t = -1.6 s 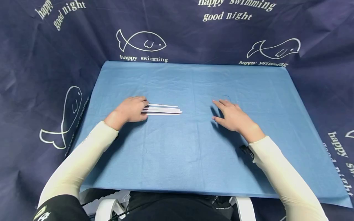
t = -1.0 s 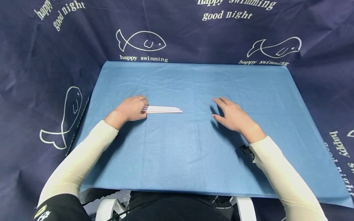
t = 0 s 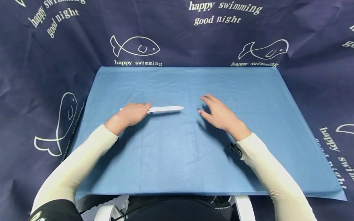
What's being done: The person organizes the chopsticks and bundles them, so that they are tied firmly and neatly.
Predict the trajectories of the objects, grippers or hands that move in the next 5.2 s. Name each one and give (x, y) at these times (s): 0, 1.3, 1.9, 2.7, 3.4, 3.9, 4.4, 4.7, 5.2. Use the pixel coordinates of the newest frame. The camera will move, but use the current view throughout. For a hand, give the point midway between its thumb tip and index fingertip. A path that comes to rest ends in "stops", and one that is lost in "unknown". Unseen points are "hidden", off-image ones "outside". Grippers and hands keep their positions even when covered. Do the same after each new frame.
bundle of white chopsticks: (152, 110) (165, 113) (168, 112) (167, 112) (164, 113) (163, 113) (162, 112) (162, 111) (159, 105)
blue rubber band: (220, 101) (220, 101) (220, 101) (220, 101) (220, 101) (210, 103) (200, 105) (191, 112) (187, 107)
left hand: (151, 112) (165, 116) (170, 114) (170, 116) (167, 116) (166, 117) (166, 115) (165, 114) (163, 109)
right hand: (203, 104) (191, 99) (186, 103) (195, 101) (221, 104) (224, 107) (206, 103) (198, 109) (196, 117)

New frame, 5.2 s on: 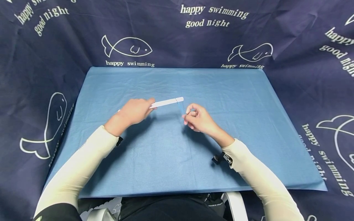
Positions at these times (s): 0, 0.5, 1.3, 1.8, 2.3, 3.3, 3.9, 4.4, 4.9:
bundle of white chopsticks: (152, 105) (152, 104) (162, 116) (156, 105) (155, 109) (156, 108) (153, 104) (154, 105) (155, 107)
blue rubber band: (180, 106) (180, 106) (187, 121) (184, 106) (182, 109) (184, 107) (180, 104) (183, 104) (184, 107)
left hand: (156, 109) (156, 108) (164, 121) (160, 110) (159, 113) (160, 113) (158, 108) (159, 110) (160, 113)
right hand: (189, 116) (184, 115) (191, 116) (193, 111) (184, 118) (194, 111) (181, 117) (187, 108) (185, 113)

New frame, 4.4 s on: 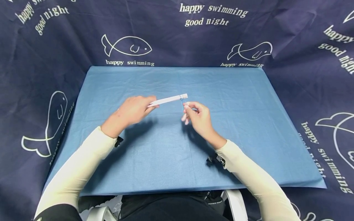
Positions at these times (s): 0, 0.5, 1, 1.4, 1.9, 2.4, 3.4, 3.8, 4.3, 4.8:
bundle of white chopsticks: (154, 103) (155, 105) (153, 106) (151, 102) (155, 107) (157, 113) (158, 111) (156, 109) (158, 108) (161, 109)
blue rubber band: (183, 103) (183, 105) (182, 102) (181, 100) (183, 104) (187, 111) stops
left hand: (158, 108) (160, 111) (157, 111) (156, 107) (159, 112) (161, 115) (162, 116) (160, 114) (162, 113) (165, 114)
right hand: (187, 106) (185, 112) (189, 108) (186, 110) (188, 112) (186, 114) (190, 103) (191, 105) (184, 109) (179, 110)

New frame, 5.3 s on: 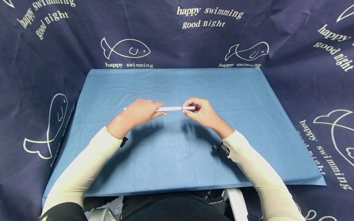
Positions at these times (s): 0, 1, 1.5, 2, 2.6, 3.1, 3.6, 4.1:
bundle of white chopsticks: (160, 109) (163, 109) (168, 108) (168, 109) (168, 108) (169, 110) (168, 112) (172, 111)
blue rubber band: (182, 109) (182, 109) (185, 107) (184, 108) (182, 109) (178, 111) (174, 112) (175, 111)
right hand: (186, 110) (180, 111) (190, 108) (181, 110) (187, 111) (179, 113) (175, 114) (186, 112)

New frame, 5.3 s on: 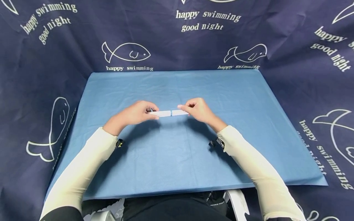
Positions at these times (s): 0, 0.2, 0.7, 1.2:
bundle of white chopsticks: (169, 113) (166, 111) (166, 108) (167, 105)
blue rubber band: (171, 113) (167, 111) (166, 108) (168, 105)
left hand: (162, 116) (159, 113) (159, 109) (160, 107)

